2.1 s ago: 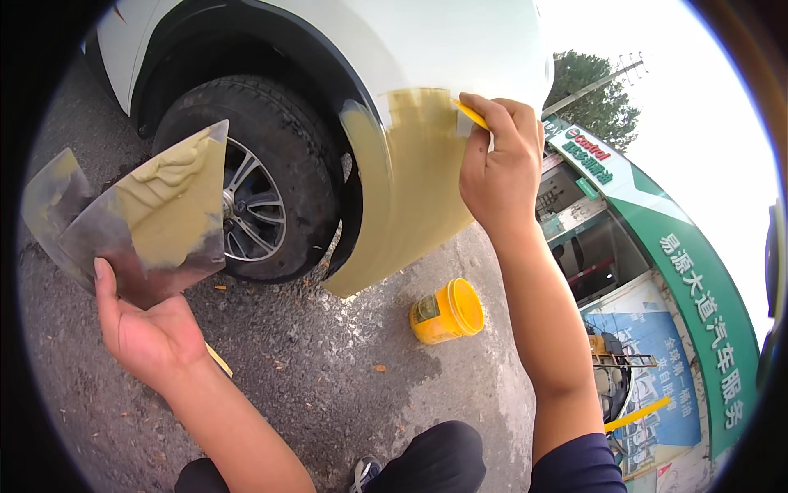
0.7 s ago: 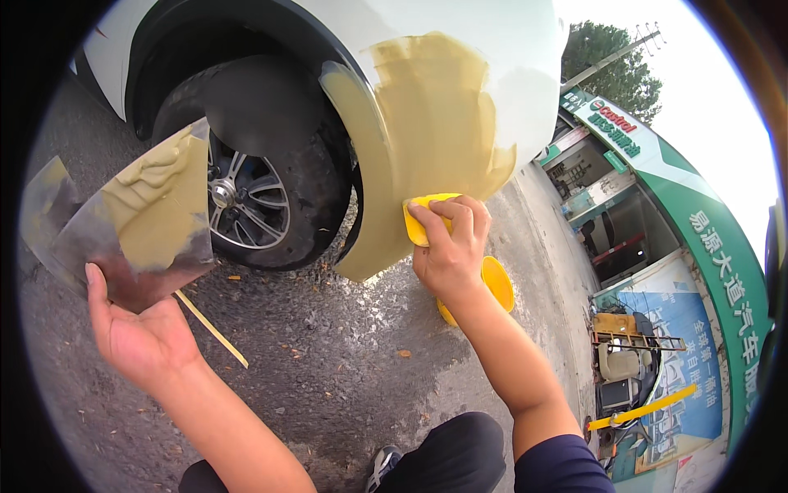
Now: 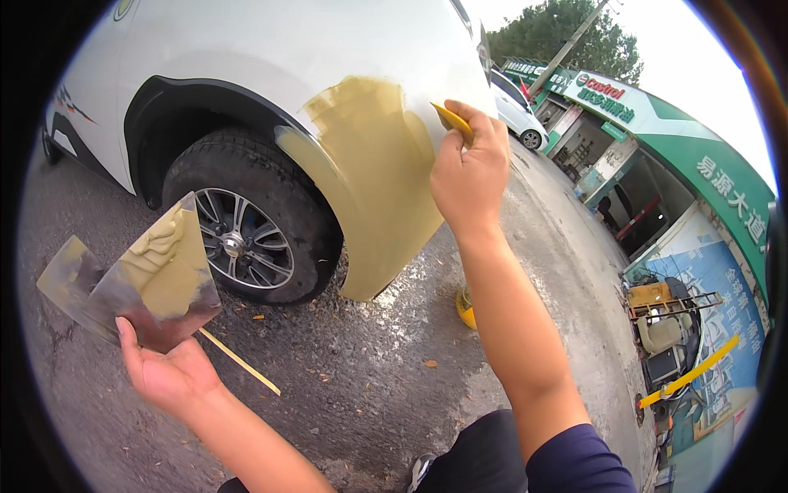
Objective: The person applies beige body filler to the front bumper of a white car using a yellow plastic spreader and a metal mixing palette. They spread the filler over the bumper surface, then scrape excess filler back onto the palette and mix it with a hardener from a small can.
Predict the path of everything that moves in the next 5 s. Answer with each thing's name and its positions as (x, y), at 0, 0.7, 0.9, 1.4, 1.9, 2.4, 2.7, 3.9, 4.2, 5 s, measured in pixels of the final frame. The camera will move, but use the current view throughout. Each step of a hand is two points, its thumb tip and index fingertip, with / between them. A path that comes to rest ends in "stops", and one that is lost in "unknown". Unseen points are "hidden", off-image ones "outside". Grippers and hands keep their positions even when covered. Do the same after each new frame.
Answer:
yellow plastic spreader: (453, 121) (393, 166) (391, 200) (402, 253) (459, 123) (408, 199) (395, 239) (423, 198) (393, 246) (479, 174)
right hand: (458, 138)/(449, 113) (395, 175)/(389, 155) (393, 214)/(384, 193) (411, 262)/(399, 245) (460, 138)/(457, 117) (409, 205)/(405, 191) (392, 249)/(387, 234) (421, 207)/(420, 193) (388, 257)/(386, 241) (480, 183)/(477, 165)

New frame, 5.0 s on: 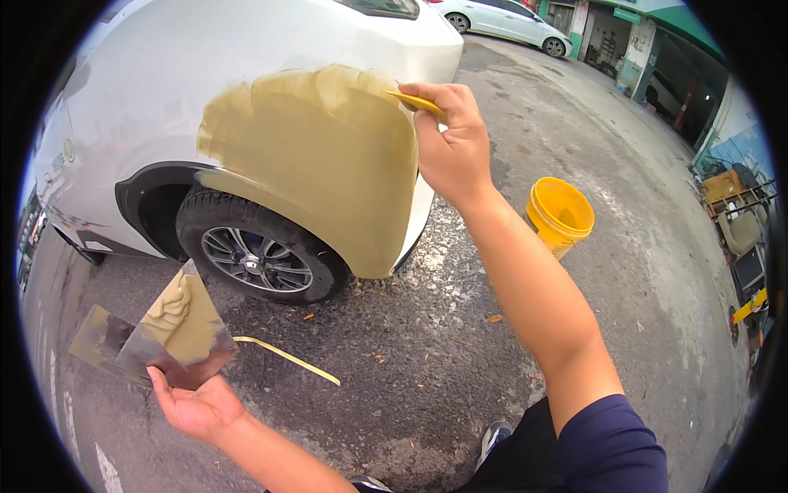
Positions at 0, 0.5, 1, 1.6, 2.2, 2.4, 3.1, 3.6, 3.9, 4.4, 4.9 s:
yellow plastic spreader: (416, 102) (376, 112) (397, 204) (396, 250) (384, 290) (418, 243) (369, 229) (407, 267) (405, 242) (394, 235) (415, 275)
metal mixing palette plates with filler: (171, 330) (181, 323) (190, 322) (239, 324) (231, 345) (226, 355) (217, 352) (220, 352) (216, 358) (231, 359) (285, 362)
left hand: (147, 369)/(149, 346) (157, 356)/(159, 337) (164, 352)/(166, 334) (200, 342)/(201, 320) (195, 354)/(196, 331) (191, 361)/(192, 341) (187, 359)/(194, 344) (190, 358)/(195, 342) (187, 364)/(193, 347) (203, 365)/(204, 345) (252, 362)/(251, 337)
right hand: (424, 112)/(406, 94) (387, 117)/(369, 110) (394, 210)/(384, 205) (395, 250)/(386, 235) (399, 277)/(384, 265) (424, 234)/(423, 225) (362, 234)/(376, 220) (417, 257)/(415, 250) (406, 235)/(399, 229) (402, 230)/(395, 224) (438, 265)/(423, 249)

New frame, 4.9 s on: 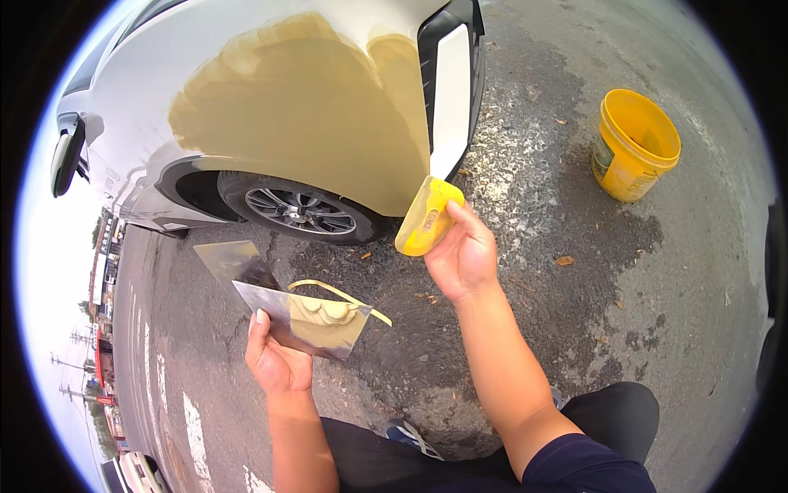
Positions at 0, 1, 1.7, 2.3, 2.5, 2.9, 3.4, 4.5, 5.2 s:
yellow plastic spreader: (427, 217) (333, 336) (421, 332) (680, 467) hidden hidden hidden (559, 130) (423, 82)
metal mixing palette plates with filler: (293, 313) (275, 322) (285, 325) hidden hidden hidden hidden outside hidden
left hand: (259, 315)/(262, 292) (266, 324)/(276, 300) (268, 328)/(280, 316) unknown
right hand: (455, 204)/(438, 185) (315, 308)/(301, 297) (420, 319)/(419, 316) (718, 402)/(691, 392) unknown

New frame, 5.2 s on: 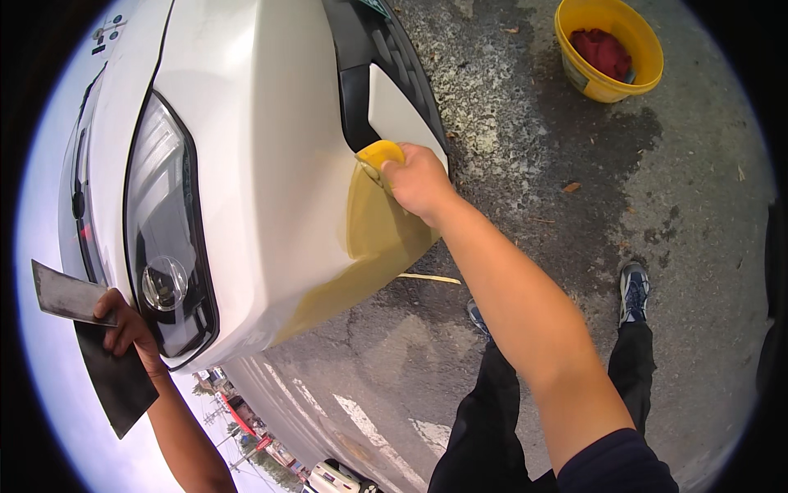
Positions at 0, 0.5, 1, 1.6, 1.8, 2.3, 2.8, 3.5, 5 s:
yellow plastic spreader: (380, 160) (371, 188) (345, 248) (399, 183) (385, 158) (370, 159) (356, 202) (405, 216) (366, 273)
metal mixing palette plates with filler: (101, 351) (102, 361) (101, 365) (105, 363) (103, 363) (103, 367) (102, 369) (100, 370) (94, 373)
left hand: (95, 315)/(99, 315) (95, 317)/(98, 318) (92, 320)/(96, 319) (93, 323)/(96, 321) (93, 322)/(96, 321) (92, 323)/(96, 324) (91, 322)/(96, 325) (90, 321)/(95, 325) (82, 321)/(88, 328)
right hand: (385, 165)/(379, 161) (378, 193)/(372, 181) (359, 262)/(343, 240) (400, 183)/(396, 175) (390, 164)/(385, 157) (376, 165)/(376, 155) (363, 213)/(354, 198) (405, 221)/(396, 207) (379, 282)/(363, 261)

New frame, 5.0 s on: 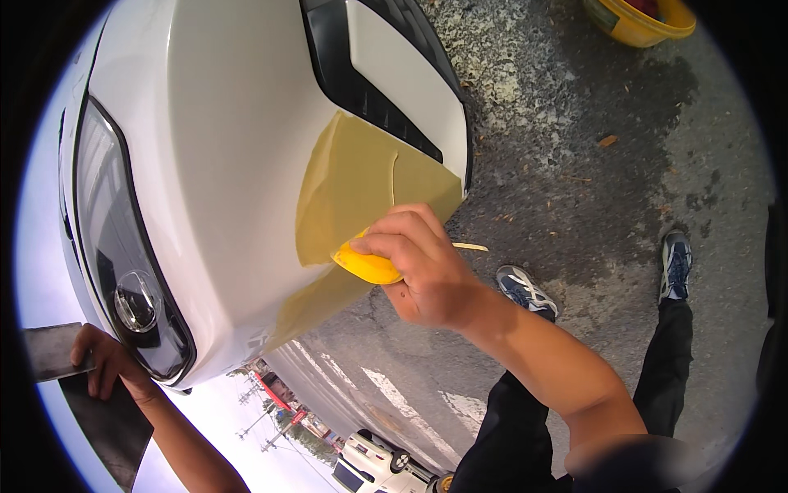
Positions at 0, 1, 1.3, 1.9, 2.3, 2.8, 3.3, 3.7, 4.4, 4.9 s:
yellow plastic spreader: (367, 261) (420, 135) (402, 127) (395, 177) (407, 242) (434, 146) (419, 140) (416, 141) (423, 207) (472, 174)
right hand: (387, 270)/(360, 248) (428, 147)/(426, 132) (411, 135)/(412, 120) (409, 185)/(391, 171) (425, 245)/(403, 229) (441, 153)/(436, 142) (426, 147)/(422, 135) (424, 148)/(418, 137) (435, 213)/(419, 199) (473, 173)/(465, 163)

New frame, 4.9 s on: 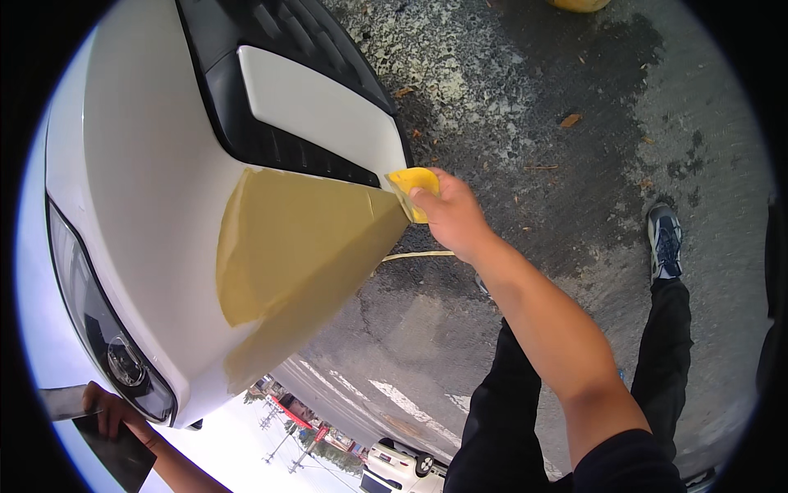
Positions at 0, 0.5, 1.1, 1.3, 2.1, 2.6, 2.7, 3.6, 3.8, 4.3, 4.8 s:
yellow plastic spreader: (414, 190) (385, 177) (375, 181) (375, 194) (489, 222) (679, 189) (713, 213) (486, 322) (474, 328) (445, 186) (407, 177)
metal mixing palette plates with filler: (106, 440) (103, 432) (105, 436) (105, 436) (98, 414) (307, 436) (361, 454) (398, 380) (409, 373) (419, 361) (429, 337)
left hand: (86, 406)/(89, 409) (85, 406)/(88, 403) (85, 407)/(87, 406) (83, 406)/(87, 407) (88, 400)/(89, 398) (241, 477)/(222, 430) (290, 491)/(264, 441) (405, 399)/(402, 392) (420, 391)/(415, 386) (419, 384)/(416, 377) (415, 362)/(410, 352)
right hand: (413, 189)/(406, 178) (392, 186)/(386, 173) (384, 188)/(375, 178) (383, 201)/(371, 193) (494, 217)/(486, 201) (729, 176)/(681, 106) (763, 195)/(719, 105) (483, 323)/(461, 304) (467, 332)/(448, 313) (446, 171)/(430, 168) (406, 178)/(394, 168)

